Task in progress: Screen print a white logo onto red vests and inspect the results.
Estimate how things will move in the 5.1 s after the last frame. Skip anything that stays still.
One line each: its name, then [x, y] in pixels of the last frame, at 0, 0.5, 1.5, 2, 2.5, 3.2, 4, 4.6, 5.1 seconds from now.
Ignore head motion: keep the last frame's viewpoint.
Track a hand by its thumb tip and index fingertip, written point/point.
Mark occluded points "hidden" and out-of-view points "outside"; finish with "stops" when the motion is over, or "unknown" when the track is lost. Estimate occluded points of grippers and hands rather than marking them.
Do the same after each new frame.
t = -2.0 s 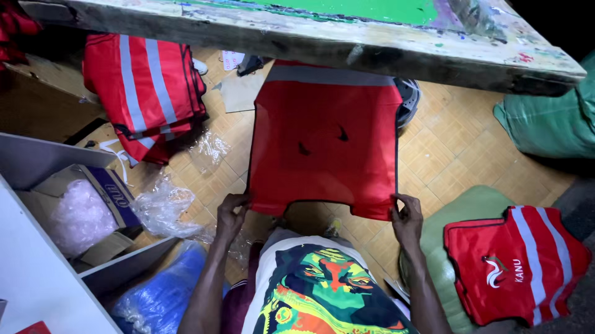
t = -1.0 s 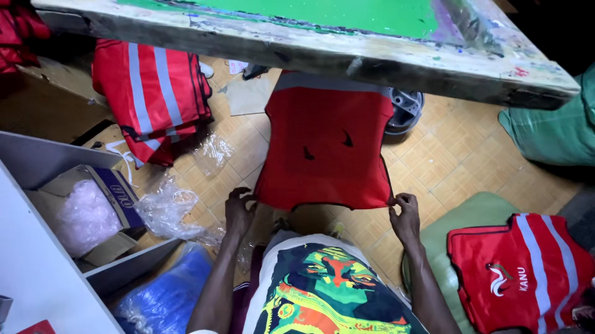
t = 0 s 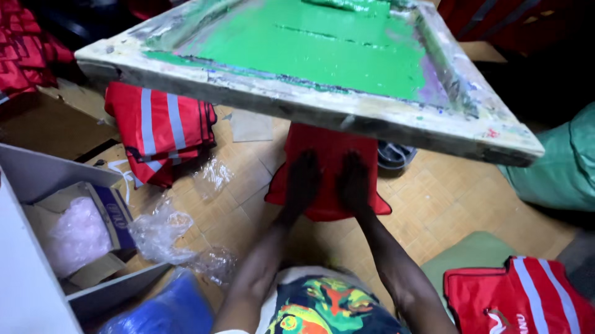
red vest with small black marks: [330, 162] [330, 159] [316, 158] [311, 142] [308, 136] [305, 137] [307, 147] [311, 143] [312, 132]
left hand: [322, 169]/[317, 156] [325, 116]/[322, 109] [289, 128]/[285, 121] [275, 170]/[273, 161] [261, 191]/[267, 192] [257, 196]/[254, 201] [234, 214]/[232, 210] [250, 212]/[247, 212] [273, 156]/[266, 148]
right hand: [336, 172]/[346, 154] [335, 119]/[340, 118] [341, 144]/[345, 143] [340, 183]/[346, 165] [338, 201]/[344, 181] [339, 202]/[348, 184] [352, 237]/[357, 227] [359, 227]/[357, 225] [337, 160]/[354, 149]

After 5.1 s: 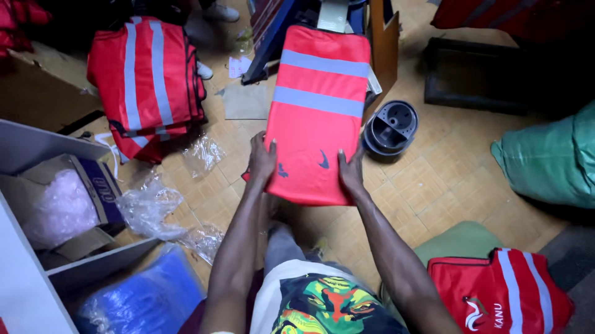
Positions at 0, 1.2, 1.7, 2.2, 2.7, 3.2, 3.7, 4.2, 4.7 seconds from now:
red vest with small black marks: [316, 117] [304, 34] [306, 58] outside [297, 29] [321, 130] [279, 145] [253, 140] [287, 155]
left hand: [273, 141]/[265, 132] [285, 65]/[283, 69] [281, 72]/[283, 74] [273, 72]/[278, 80] [266, 126]/[268, 132] [259, 160]/[261, 171] [261, 166]/[263, 168] [259, 163]/[262, 165] [256, 165]/[253, 166]
right hand: [342, 148]/[360, 136] [359, 75]/[363, 78] [367, 91]/[369, 90] [370, 73]/[363, 87] [355, 134]/[354, 142] [344, 179]/[343, 180] [346, 187]/[339, 193] [346, 187]/[341, 196] [340, 185]/[333, 193]

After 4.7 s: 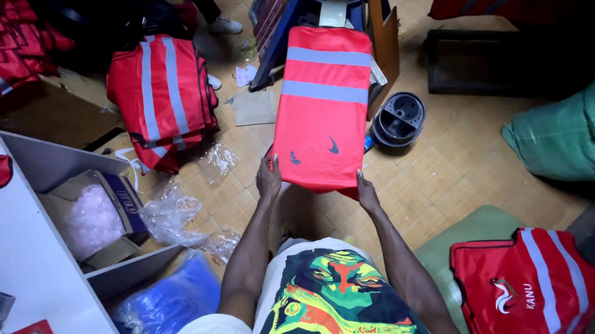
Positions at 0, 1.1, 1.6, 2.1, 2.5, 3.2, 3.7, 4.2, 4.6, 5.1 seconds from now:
red vest with small black marks: [323, 109] [337, 108] [221, 14] stops
left hand: [276, 156]/[273, 159] [313, 182]/[295, 162] [310, 200]/[308, 198] [350, 222]/[340, 227] [342, 212]/[339, 214] [343, 221]/[342, 220] [339, 214]/[337, 212] [333, 218]/[333, 207] [329, 195]/[322, 175] [330, 186]/[318, 169]
right hand: [358, 168]/[351, 179] [366, 226]/[361, 221] [361, 225]/[359, 220] [349, 210]/[353, 213] [361, 212]/[363, 218] [350, 214]/[353, 219] stops

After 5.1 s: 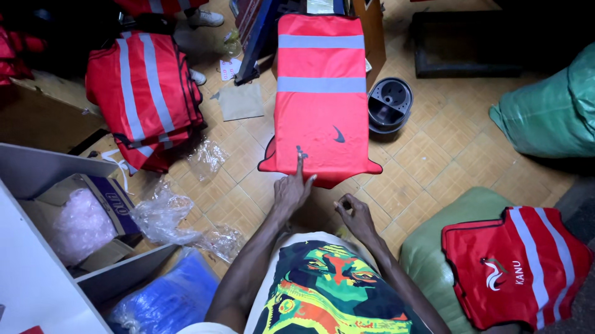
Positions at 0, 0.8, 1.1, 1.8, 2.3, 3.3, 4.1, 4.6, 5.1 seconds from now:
red vest with small black marks: [321, 100] [321, 100] [321, 100] [321, 100] [297, 106] [322, 94] [288, 42] [292, 51] [293, 45]
left hand: [315, 176]/[302, 160] [312, 183]/[303, 157] [309, 190]/[300, 166] [308, 197]/[311, 187] [306, 182]/[303, 176] [309, 135]/[299, 119] [300, 100]/[292, 79] [255, 103]/[245, 101] [273, 97]/[273, 100]
right hand: [334, 204]/[338, 207] [338, 167]/[337, 152] [349, 164]/[343, 139] [342, 165]/[330, 138] [343, 169]/[341, 164] [324, 153]/[327, 135] [303, 122]/[316, 103] [347, 108]/[359, 108] [352, 91]/[347, 91]

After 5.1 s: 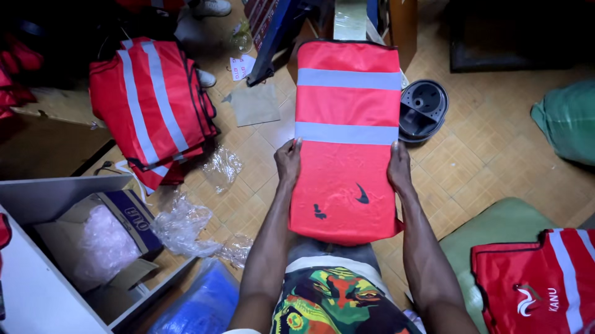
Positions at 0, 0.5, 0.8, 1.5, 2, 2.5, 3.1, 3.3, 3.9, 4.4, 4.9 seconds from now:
red vest with small black marks: [346, 144] [198, 109] [198, 109] [198, 109] [198, 109] [198, 109] hidden hidden hidden hidden hidden
left hand: [300, 138]/[299, 139] [243, 127]/[253, 123] [317, 168]/[324, 166] [370, 227]/[377, 224] [352, 254]/[337, 236] [333, 258]/[318, 236] [332, 243]/[324, 219] [346, 243]/[349, 214] [348, 231]/[344, 215] [350, 237]/[344, 225] [342, 236]/[340, 221]
right hand: [396, 140]/[388, 136] [366, 152]/[364, 147] [361, 178]/[355, 172] [381, 237]/[376, 231] [400, 260]/[399, 245] [352, 263]/[356, 236] [366, 256]/[365, 232] [367, 252]/[364, 232] [363, 256]/[360, 234] stops

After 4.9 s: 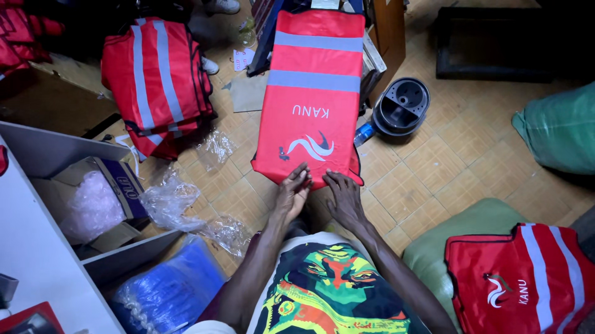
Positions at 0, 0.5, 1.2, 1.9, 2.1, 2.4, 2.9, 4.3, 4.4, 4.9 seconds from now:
red vest with white KANU logo: [311, 97] [311, 98] [311, 96] [308, 96] [308, 97] [308, 97] [278, 98] hidden hidden hidden
left hand: [306, 174]/[306, 163] [300, 176]/[299, 171] [302, 172]/[302, 172] [305, 176]/[310, 178] [313, 184]/[315, 195] [314, 185]/[319, 188] [328, 192]/[331, 188] [269, 168]/[279, 180] [283, 174]/[285, 177] [299, 172]/[328, 174]
right hand: [326, 200]/[323, 177] [318, 173]/[320, 156] [340, 171]/[336, 164] [338, 189]/[340, 188] [352, 180]/[347, 191] [377, 179]/[352, 166] [368, 199]/[331, 197] [338, 183]/[345, 181] [329, 185]/[334, 187] [302, 203]/[305, 177]

